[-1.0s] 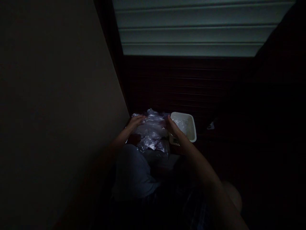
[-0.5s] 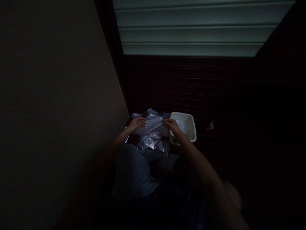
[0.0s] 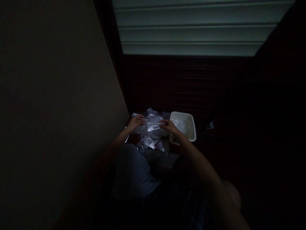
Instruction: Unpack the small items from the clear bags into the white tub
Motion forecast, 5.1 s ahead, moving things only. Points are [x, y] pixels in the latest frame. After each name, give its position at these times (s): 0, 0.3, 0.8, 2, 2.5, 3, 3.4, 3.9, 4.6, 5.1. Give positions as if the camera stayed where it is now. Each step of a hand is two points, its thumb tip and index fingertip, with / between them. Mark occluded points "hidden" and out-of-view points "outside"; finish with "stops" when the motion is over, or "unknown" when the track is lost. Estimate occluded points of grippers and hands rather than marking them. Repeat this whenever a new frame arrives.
left hand: [145, 120]/[145, 118] [143, 119]/[144, 116] [145, 121]/[147, 120] [145, 123]/[146, 121] [143, 123]/[144, 123] [143, 127]/[145, 125] [145, 128]/[146, 122] [153, 131]/[154, 127] [151, 125]/[151, 124] [152, 125]/[151, 126]

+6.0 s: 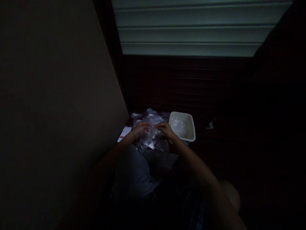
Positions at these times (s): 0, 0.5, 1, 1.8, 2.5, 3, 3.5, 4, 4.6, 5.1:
clear plastic zip bag: [153, 131] [153, 129] [154, 130] [160, 126] [175, 125] [174, 123] [175, 124] [176, 125] stops
right hand: [158, 127]/[155, 127] [157, 125]/[156, 122] [158, 126]/[158, 127] [164, 122]/[164, 124] [176, 129]/[174, 127] [175, 127]/[174, 123] unknown

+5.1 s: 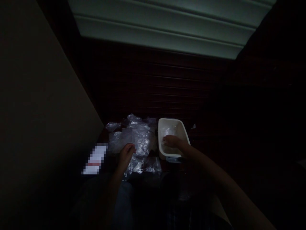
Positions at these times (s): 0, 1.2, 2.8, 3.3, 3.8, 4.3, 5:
clear plastic zip bag: hidden [138, 139] [134, 142] [132, 142] [134, 146] stops
left hand: [134, 147]/[134, 146] [133, 147]/[134, 147] [132, 137]/[132, 137] [123, 135]/[124, 134] [120, 140]/[123, 141] [130, 143]/[128, 144] [129, 154]/[129, 142]
right hand: [164, 144]/[164, 142] [146, 145]/[145, 146] [140, 136]/[139, 134] unknown

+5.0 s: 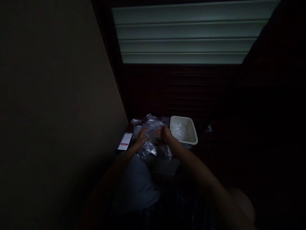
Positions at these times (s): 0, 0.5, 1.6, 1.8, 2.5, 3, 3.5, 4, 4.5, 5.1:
left hand: [148, 137]/[148, 129] [141, 130]/[143, 129] [146, 130]/[146, 130] [145, 129]/[145, 129] [146, 131]/[145, 130] [145, 131]/[146, 130] [143, 127]/[143, 127] stops
right hand: [162, 128]/[161, 128] [159, 127]/[160, 129] [160, 124]/[161, 125] [160, 125]/[161, 126] [161, 128]/[161, 126] [161, 127]/[162, 124] [160, 127]/[162, 121] [160, 127]/[160, 125] [161, 128]/[160, 126] [161, 128]/[161, 130]

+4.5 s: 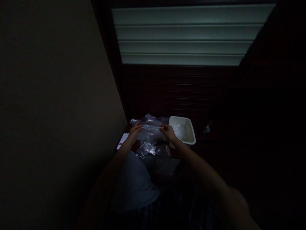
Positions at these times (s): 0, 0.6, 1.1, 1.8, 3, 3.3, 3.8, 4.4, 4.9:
left hand: [143, 127]/[143, 126] [143, 127]/[144, 126] [145, 129]/[143, 125] [143, 130]/[141, 122] [144, 128]/[144, 126] [144, 129]/[144, 126] [144, 129]/[144, 129] [145, 129]/[144, 129] [150, 133]/[149, 125]

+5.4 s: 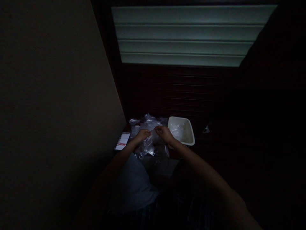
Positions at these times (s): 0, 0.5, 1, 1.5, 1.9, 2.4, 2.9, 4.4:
clear plastic zip bag: [153, 136] [150, 136] [151, 136] [151, 135] [152, 135] [154, 135] [174, 124] [175, 133]
left hand: [152, 133]/[151, 134] [148, 130]/[147, 132] [147, 128]/[148, 131] [150, 131]/[150, 132] [151, 134]/[151, 132] [150, 134]/[151, 135] [152, 132]/[153, 132] [149, 132]/[151, 131]
right hand: [156, 130]/[153, 130] [154, 139]/[150, 135] [153, 142]/[150, 135] [156, 135]/[154, 128] [156, 129]/[155, 129] [157, 130]/[157, 129] [178, 118]/[177, 118] [172, 133]/[172, 131]

